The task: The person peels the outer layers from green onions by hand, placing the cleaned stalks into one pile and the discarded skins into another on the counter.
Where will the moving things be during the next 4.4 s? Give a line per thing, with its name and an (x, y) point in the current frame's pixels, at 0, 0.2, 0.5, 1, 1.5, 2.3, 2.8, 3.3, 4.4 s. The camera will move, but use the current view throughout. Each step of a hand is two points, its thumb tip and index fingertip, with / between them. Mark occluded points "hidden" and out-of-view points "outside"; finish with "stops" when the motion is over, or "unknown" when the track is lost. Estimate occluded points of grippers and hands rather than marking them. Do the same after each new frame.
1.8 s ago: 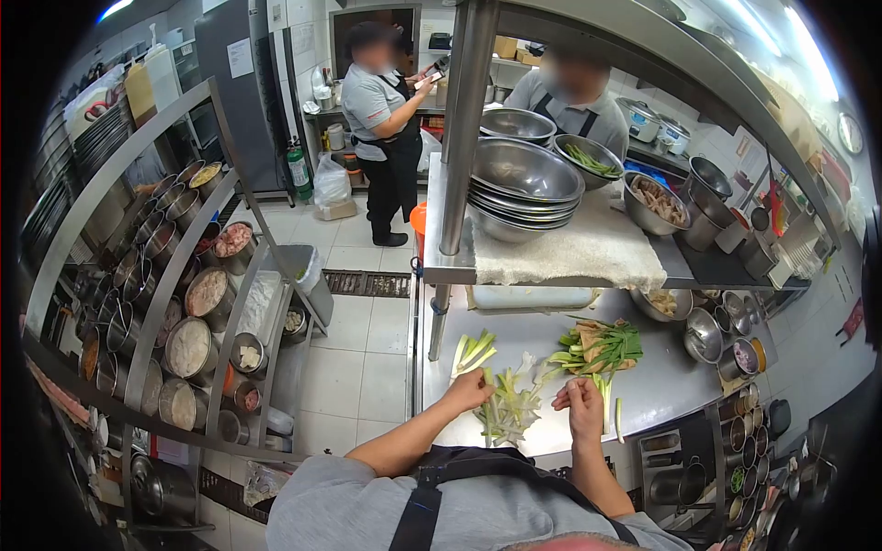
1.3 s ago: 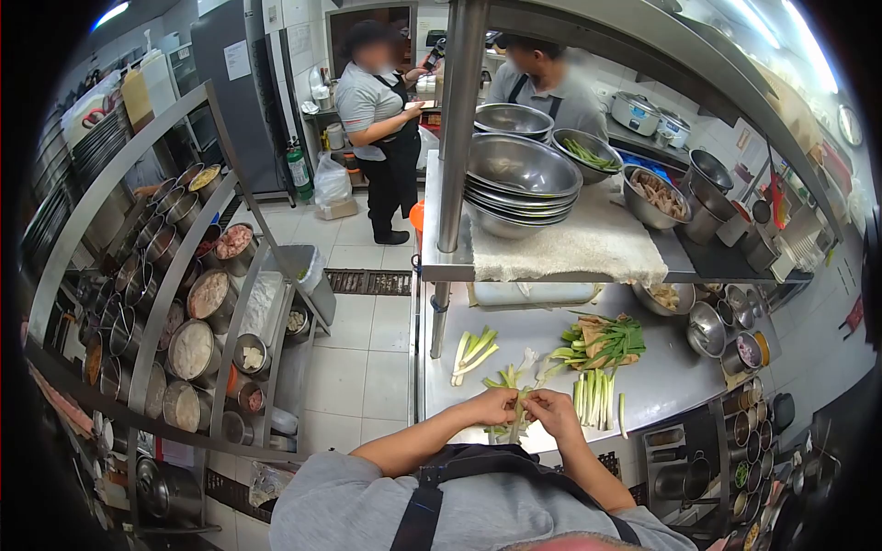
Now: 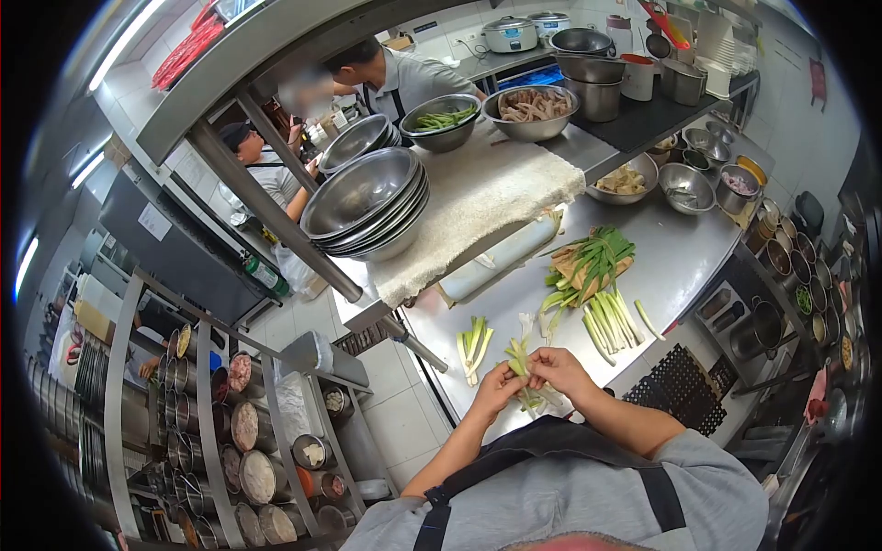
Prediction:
green onion stalk: (522, 369) (521, 366) (518, 365) (508, 365) (468, 362) (502, 363) stops
left hand: (526, 378)/(527, 368) (527, 373)/(527, 369) (520, 369)/(520, 368) (507, 362)/(503, 356) (462, 356)/(456, 352) (495, 358)/(491, 351) stops
right hand: (530, 366)/(527, 369) (531, 365)/(528, 367) (534, 362)/(531, 364) (548, 346)/(546, 349) (592, 326)/(588, 326) (521, 383)/(526, 378) (530, 383)/(536, 377) (532, 389)/(539, 384) (527, 380)/(531, 377)

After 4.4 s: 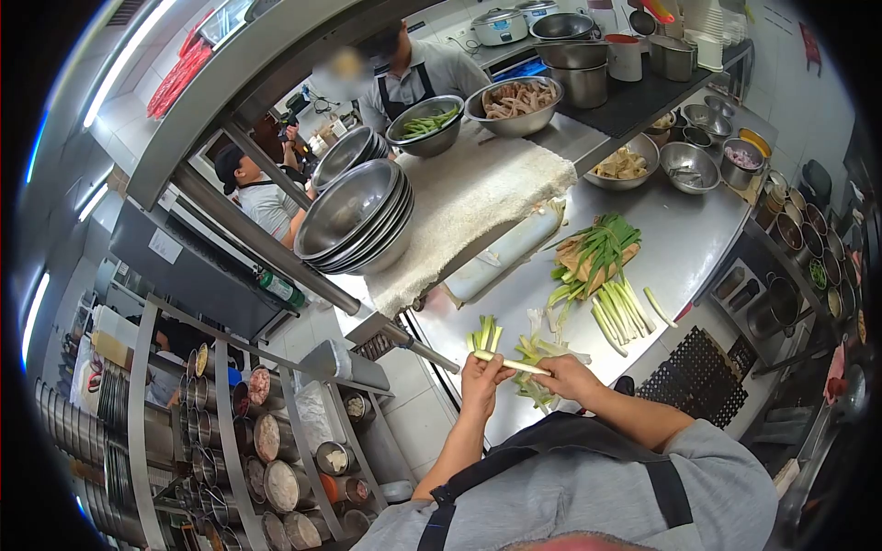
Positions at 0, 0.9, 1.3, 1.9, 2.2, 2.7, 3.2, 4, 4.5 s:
green onion stalk: (510, 364) (509, 376) (519, 369) (628, 304) (636, 304) hidden hidden hidden hidden
short green onion stalk: (659, 307) (659, 307) (659, 307) (659, 307) (654, 303) (637, 300) (631, 304) hidden hidden
green onion stalk: (484, 339) (484, 339) (484, 339) (484, 339) (484, 339) (483, 339) (500, 333) (512, 350) (477, 353)
left hand: (499, 355)/(495, 353) (499, 363)/(495, 361) (507, 360)/(504, 355) (478, 373)/(473, 369) (478, 378)/(474, 373) (480, 369)/(475, 363) (498, 350)/(494, 347) (513, 353)/(514, 347) (451, 348)/(454, 348)
right hand: (534, 378)/(539, 375) (548, 364)/(546, 348) (538, 383)/(544, 384) (629, 319)/(636, 315) (657, 313)/(661, 306) (647, 307)/(645, 297) (573, 339)/(571, 334) (534, 355)/(538, 363) (573, 331)/(570, 337)

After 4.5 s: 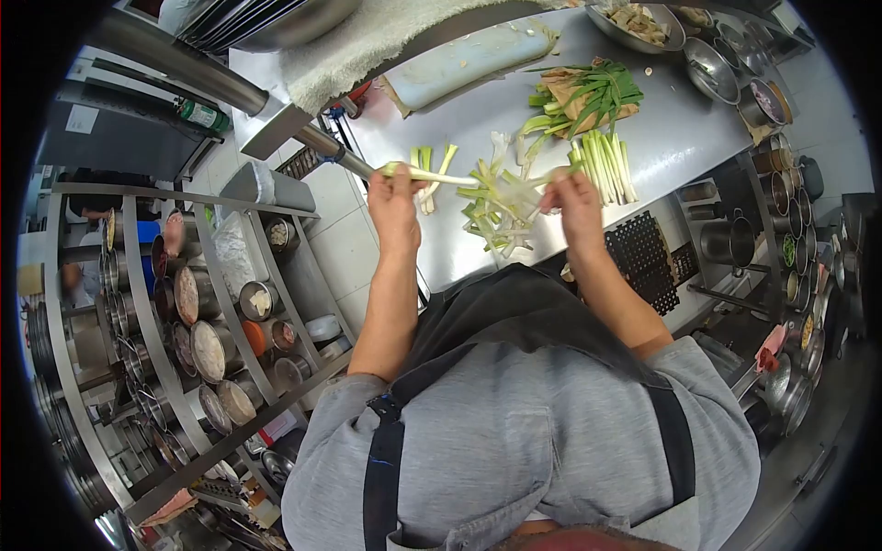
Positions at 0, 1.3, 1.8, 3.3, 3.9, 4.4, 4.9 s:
green onion stalk: (430, 175) (469, 212) (493, 185) (445, 191) (468, 202) (469, 204) (471, 209)
left hand: (397, 165)/(399, 165) (471, 181)/(484, 181) (490, 192)/(488, 185) (432, 179)/(439, 179) (469, 177)/(461, 188) (470, 182)/(467, 189) (470, 191)/(466, 195)
right hand: (562, 174)/(555, 179) (494, 231)/(494, 226) (509, 213)/(513, 208) (508, 203)/(510, 187) (497, 231)/(489, 229) stops

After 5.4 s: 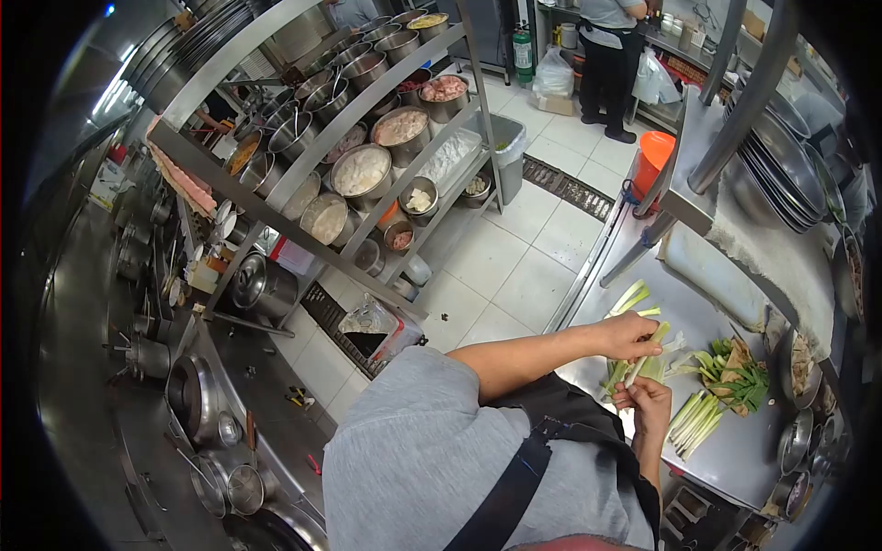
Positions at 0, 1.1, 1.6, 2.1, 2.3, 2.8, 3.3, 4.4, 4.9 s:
green onion stalk: (644, 357) (704, 436) (708, 432) hidden hidden hidden hidden hidden hidden
green onion stalk: (642, 314) (642, 314) (640, 314) (674, 365) (669, 382) (660, 372) (645, 362) (679, 360) (677, 367)
left hand: (658, 352)/(644, 348) (626, 317)/(624, 316) (621, 316)/(619, 309) (650, 366)/(645, 367) (648, 387)/(646, 387) (666, 356)/(665, 355) (664, 344)/(660, 343) (688, 354)/(684, 354) (688, 358)/(685, 361)
right hand: (633, 385)/(625, 379) (689, 441)/(687, 442) (670, 429)/(676, 426) (687, 389)/(680, 384) (688, 383)/(675, 390) (666, 388)/(657, 389) (695, 397)/(687, 394) (665, 390)/(661, 393) (670, 391)/(664, 392)

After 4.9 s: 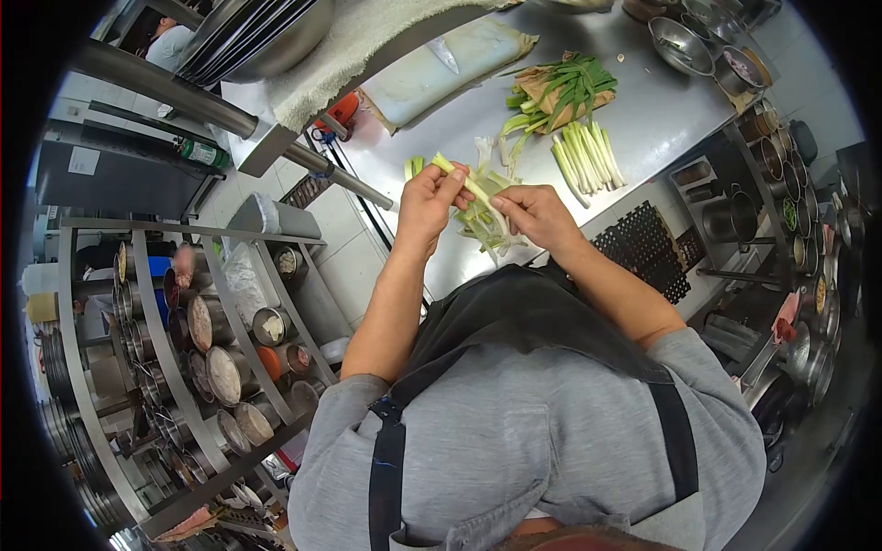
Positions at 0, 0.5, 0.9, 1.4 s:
green onion stalk: (470, 186) (478, 193) (442, 182) (445, 194)
left hand: (461, 171)/(468, 173) (471, 182)/(475, 179) (422, 172)/(431, 166) (439, 170)/(434, 182)
right hand: (495, 204)/(496, 208) (493, 193)/(497, 191) (510, 184)/(508, 187) (477, 221)/(481, 210)

